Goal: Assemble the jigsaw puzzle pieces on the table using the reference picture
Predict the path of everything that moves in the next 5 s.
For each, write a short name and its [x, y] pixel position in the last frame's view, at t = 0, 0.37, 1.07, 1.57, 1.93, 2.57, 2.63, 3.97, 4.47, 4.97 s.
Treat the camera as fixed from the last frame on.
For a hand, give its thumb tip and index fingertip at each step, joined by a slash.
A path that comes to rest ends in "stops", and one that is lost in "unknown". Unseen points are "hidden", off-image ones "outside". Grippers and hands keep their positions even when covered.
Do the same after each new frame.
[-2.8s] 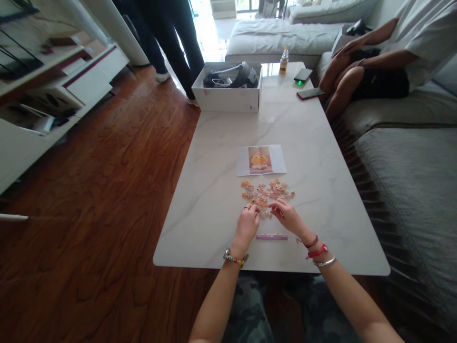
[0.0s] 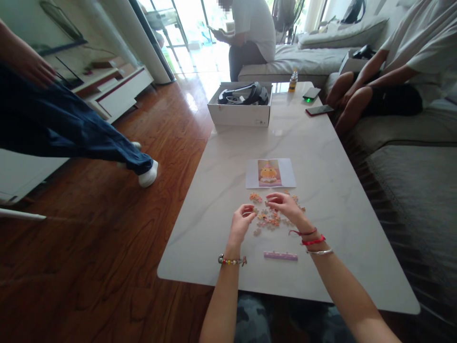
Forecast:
small pinkish-beige jigsaw piece: [256, 212] [271, 221] [276, 233] [275, 232] [275, 232] [274, 232] [274, 233] [274, 236] stops
small pinkish-beige jigsaw piece: [267, 203] [279, 219] [280, 234] stops
left hand: [257, 214]/[256, 209] [273, 224]/[270, 219] [278, 236]/[278, 233] [271, 237]/[276, 235] [272, 240]/[274, 235] [272, 240]/[275, 234] [273, 240]/[275, 235] [268, 248]/[280, 237] stops
right hand: [267, 204]/[266, 201] [281, 220]/[278, 219] [281, 236]/[278, 235] [283, 238]/[281, 237] [283, 237]/[281, 234] [281, 238]/[280, 236] [282, 237]/[280, 236] [285, 243]/[277, 242] [283, 236]/[282, 237] [280, 237]/[279, 237]

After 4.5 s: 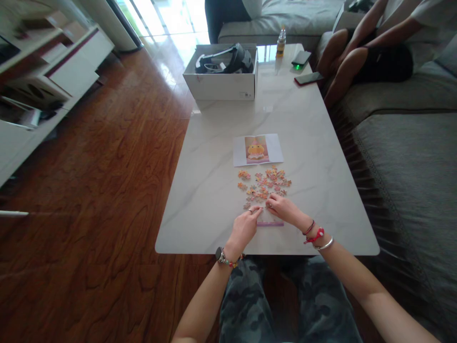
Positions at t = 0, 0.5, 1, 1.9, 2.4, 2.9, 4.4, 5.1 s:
small pale pink jigsaw piece: [246, 207] [246, 207] [246, 207] [246, 207] [246, 207] [246, 207] [260, 206] [262, 207]
left hand: [255, 220]/[265, 209] [254, 221]/[264, 210] [253, 221]/[264, 210] [253, 221]/[265, 209] [251, 222]/[263, 209] [250, 223]/[262, 211] [260, 207]/[258, 208] [260, 213]/[261, 211]
right hand: [269, 208]/[268, 208] [266, 208]/[266, 209] [267, 208]/[266, 210] [268, 210]/[262, 208] [269, 212]/[264, 213] [267, 208]/[266, 208] [263, 209]/[260, 203] [268, 208]/[263, 207]

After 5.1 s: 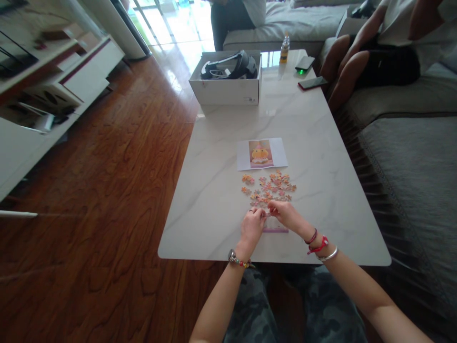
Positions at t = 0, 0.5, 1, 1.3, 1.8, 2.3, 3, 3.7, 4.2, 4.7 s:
left hand: [264, 218]/[265, 216] [264, 221]/[267, 216] [261, 227]/[270, 215] [262, 226]/[270, 217] [265, 228]/[271, 216] [267, 228]/[272, 215] [265, 229]/[272, 216] [268, 230]/[276, 216] [270, 226]/[276, 216] [266, 215]/[269, 211]
right hand: [273, 213]/[268, 212] [272, 212]/[269, 212] [271, 212]/[272, 209] [279, 210]/[273, 205] [282, 215]/[279, 213] [278, 216]/[277, 213] [279, 218]/[280, 215] [280, 214]/[276, 211] [282, 215]/[275, 216] [281, 217]/[277, 212]

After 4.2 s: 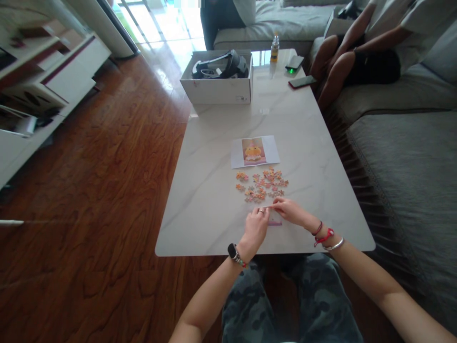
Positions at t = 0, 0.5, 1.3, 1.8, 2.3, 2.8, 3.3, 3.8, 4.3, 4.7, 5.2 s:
small pale pink jigsaw piece: hidden hidden hidden [264, 206] [255, 202] [261, 203] [255, 183] [252, 169] [250, 171] [249, 173] [254, 187]
small peach jigsaw piece: [271, 207] [271, 206] [270, 206] [270, 204] [270, 200] [268, 203] [267, 184] [262, 169] [264, 171] [264, 172] [268, 185]
left hand: [264, 220]/[270, 211] [260, 210]/[263, 206] [257, 208]/[260, 207] [266, 208]/[265, 208] [254, 206]/[256, 200] [257, 205]/[261, 202] [253, 186]/[255, 184] [252, 172]/[254, 172] [249, 173]/[251, 173] [248, 175]/[250, 175] [252, 190]/[255, 189]
right hand: [275, 210]/[269, 210] [275, 211]/[271, 207] [272, 206]/[269, 206] [271, 204]/[269, 206] [273, 198]/[271, 199] [270, 206]/[267, 204] [270, 188]/[268, 187] [266, 171]/[263, 172] [268, 169]/[265, 171] [269, 171]/[267, 173] [270, 185]/[268, 186]

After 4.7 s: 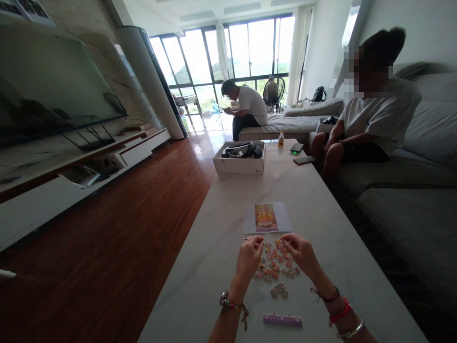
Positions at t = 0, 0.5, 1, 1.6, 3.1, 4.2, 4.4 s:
small pale pink jigsaw piece: [264, 241] [268, 259] [278, 286] [279, 285] [279, 286] [281, 287] [283, 288]
small peach jigsaw piece: [278, 242] [283, 258] [284, 288] [286, 288] [288, 289] [287, 286] [291, 281]
left hand: [262, 244]/[265, 243] [266, 263]/[269, 261] [279, 298]/[279, 290] [279, 294]/[278, 289] [279, 294]/[277, 290] [275, 309]/[285, 292] [276, 308]/[285, 293]
right hand: [283, 242]/[281, 243] [286, 258]/[283, 258] [289, 300]/[286, 294] [288, 298]/[285, 292] [290, 292]/[289, 293] [287, 285]/[289, 290] [292, 283]/[291, 285]

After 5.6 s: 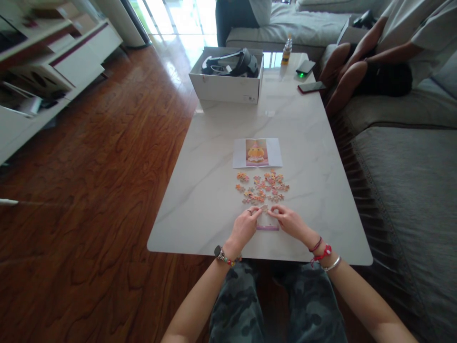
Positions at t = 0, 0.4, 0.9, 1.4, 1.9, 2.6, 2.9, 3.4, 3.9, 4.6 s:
left hand: [255, 220]/[264, 211] [260, 214]/[262, 207] [260, 214]/[262, 208] [259, 215]/[261, 208] [258, 213]/[260, 208] [255, 214]/[259, 210] [255, 216]/[259, 211] [257, 216]/[260, 208] [257, 215]/[259, 208] [243, 200]/[244, 193]
right hand: [280, 218]/[266, 215] [280, 212]/[271, 206] [279, 212]/[272, 207] [277, 212]/[272, 208] [277, 211]/[272, 206] [276, 212]/[270, 207] [276, 213]/[270, 208] [277, 212]/[272, 206] [277, 212]/[272, 206] [279, 206]/[274, 201]

